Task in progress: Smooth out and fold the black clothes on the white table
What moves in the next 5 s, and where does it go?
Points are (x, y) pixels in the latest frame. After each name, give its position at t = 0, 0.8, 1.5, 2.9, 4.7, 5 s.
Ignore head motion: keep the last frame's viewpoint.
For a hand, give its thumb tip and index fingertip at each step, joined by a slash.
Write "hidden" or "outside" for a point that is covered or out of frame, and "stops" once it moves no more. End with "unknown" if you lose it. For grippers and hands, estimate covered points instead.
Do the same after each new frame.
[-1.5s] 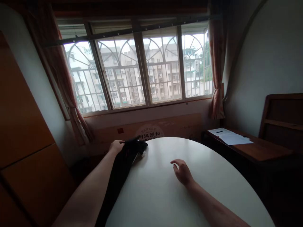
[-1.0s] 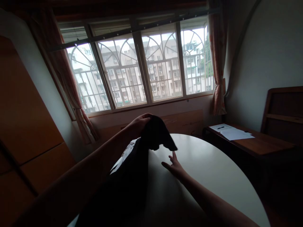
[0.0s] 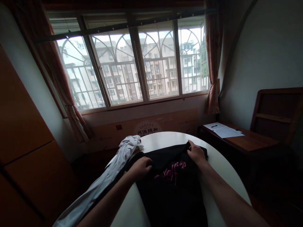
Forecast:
black T-shirt with pink lettering: (171, 183) (170, 174) (168, 171) (168, 173) (165, 200) (165, 196)
left hand: (150, 165)/(152, 160) (150, 151)/(153, 152) (161, 184)/(170, 172) unknown
right hand: (189, 150)/(188, 141) (191, 144)/(190, 143) (193, 149)/(193, 147) (190, 133)/(189, 128) outside outside

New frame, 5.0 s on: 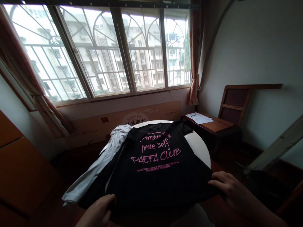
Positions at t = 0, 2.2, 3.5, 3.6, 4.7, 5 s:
black T-shirt with pink lettering: (157, 161) (157, 153) (156, 156) (156, 155) (160, 158) (160, 157)
left hand: (111, 212)/(116, 212) (95, 136)/(102, 138) unknown
right hand: (225, 190)/(207, 184) (179, 163)/(171, 159) (170, 145)/(167, 145) (170, 146)/(167, 144) (164, 132)/(165, 129) (169, 127)/(172, 125)

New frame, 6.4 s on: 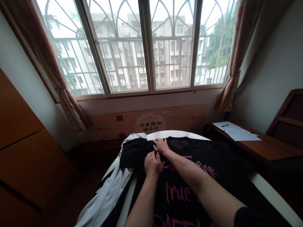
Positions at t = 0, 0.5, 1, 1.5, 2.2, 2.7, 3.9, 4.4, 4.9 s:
black T-shirt with pink lettering: (184, 197) (184, 195) (184, 197) (186, 197) (190, 202) (189, 205) (187, 198) stops
left hand: (156, 153)/(154, 151) (158, 154)/(156, 151) (158, 156)/(156, 154) stops
right hand: (152, 146)/(152, 141) (153, 146)/(152, 140) (152, 148)/(150, 145) (158, 143)/(155, 137) (204, 156)/(202, 148) (179, 175)/(175, 163) unknown

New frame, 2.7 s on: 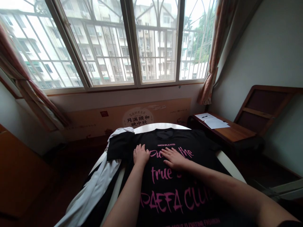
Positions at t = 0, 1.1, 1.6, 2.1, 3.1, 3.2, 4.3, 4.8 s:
black T-shirt with pink lettering: (171, 184) (171, 179) (171, 178) (171, 177) (171, 177) (172, 178) (168, 178) (171, 178)

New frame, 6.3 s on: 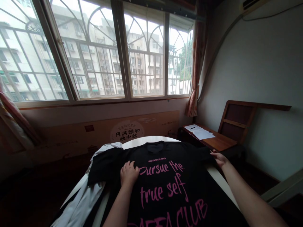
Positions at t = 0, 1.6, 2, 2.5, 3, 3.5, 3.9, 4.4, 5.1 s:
right hand: (208, 150)/(214, 151) (204, 166)/(198, 154) (202, 164)/(195, 157) (189, 147)/(182, 144) (181, 143)/(182, 142) (183, 140)/(182, 138) (185, 158)/(181, 151) (197, 166)/(189, 162) (198, 141)/(193, 140)

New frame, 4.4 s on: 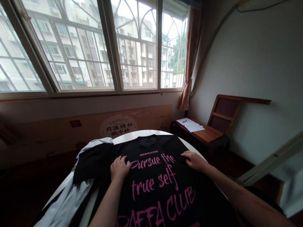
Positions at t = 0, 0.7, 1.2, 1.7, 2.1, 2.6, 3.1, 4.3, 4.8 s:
black T-shirt with pink lettering: (153, 192) (152, 191) (153, 187) (154, 187) (155, 191) (155, 190) (155, 188) stops
left hand: (127, 161)/(125, 157) (127, 161)/(125, 156) (127, 161)/(125, 157) (126, 162)/(125, 157) (127, 162)/(126, 158) (110, 161)/(117, 159) (119, 160)/(124, 160) unknown
right hand: (186, 158)/(179, 154) (188, 134)/(183, 133) (172, 150)/(170, 145) (167, 140)/(170, 136) (157, 132)/(157, 128) (139, 145)/(134, 142) (140, 144)/(134, 142) (124, 148)/(118, 149) (127, 146)/(117, 148)

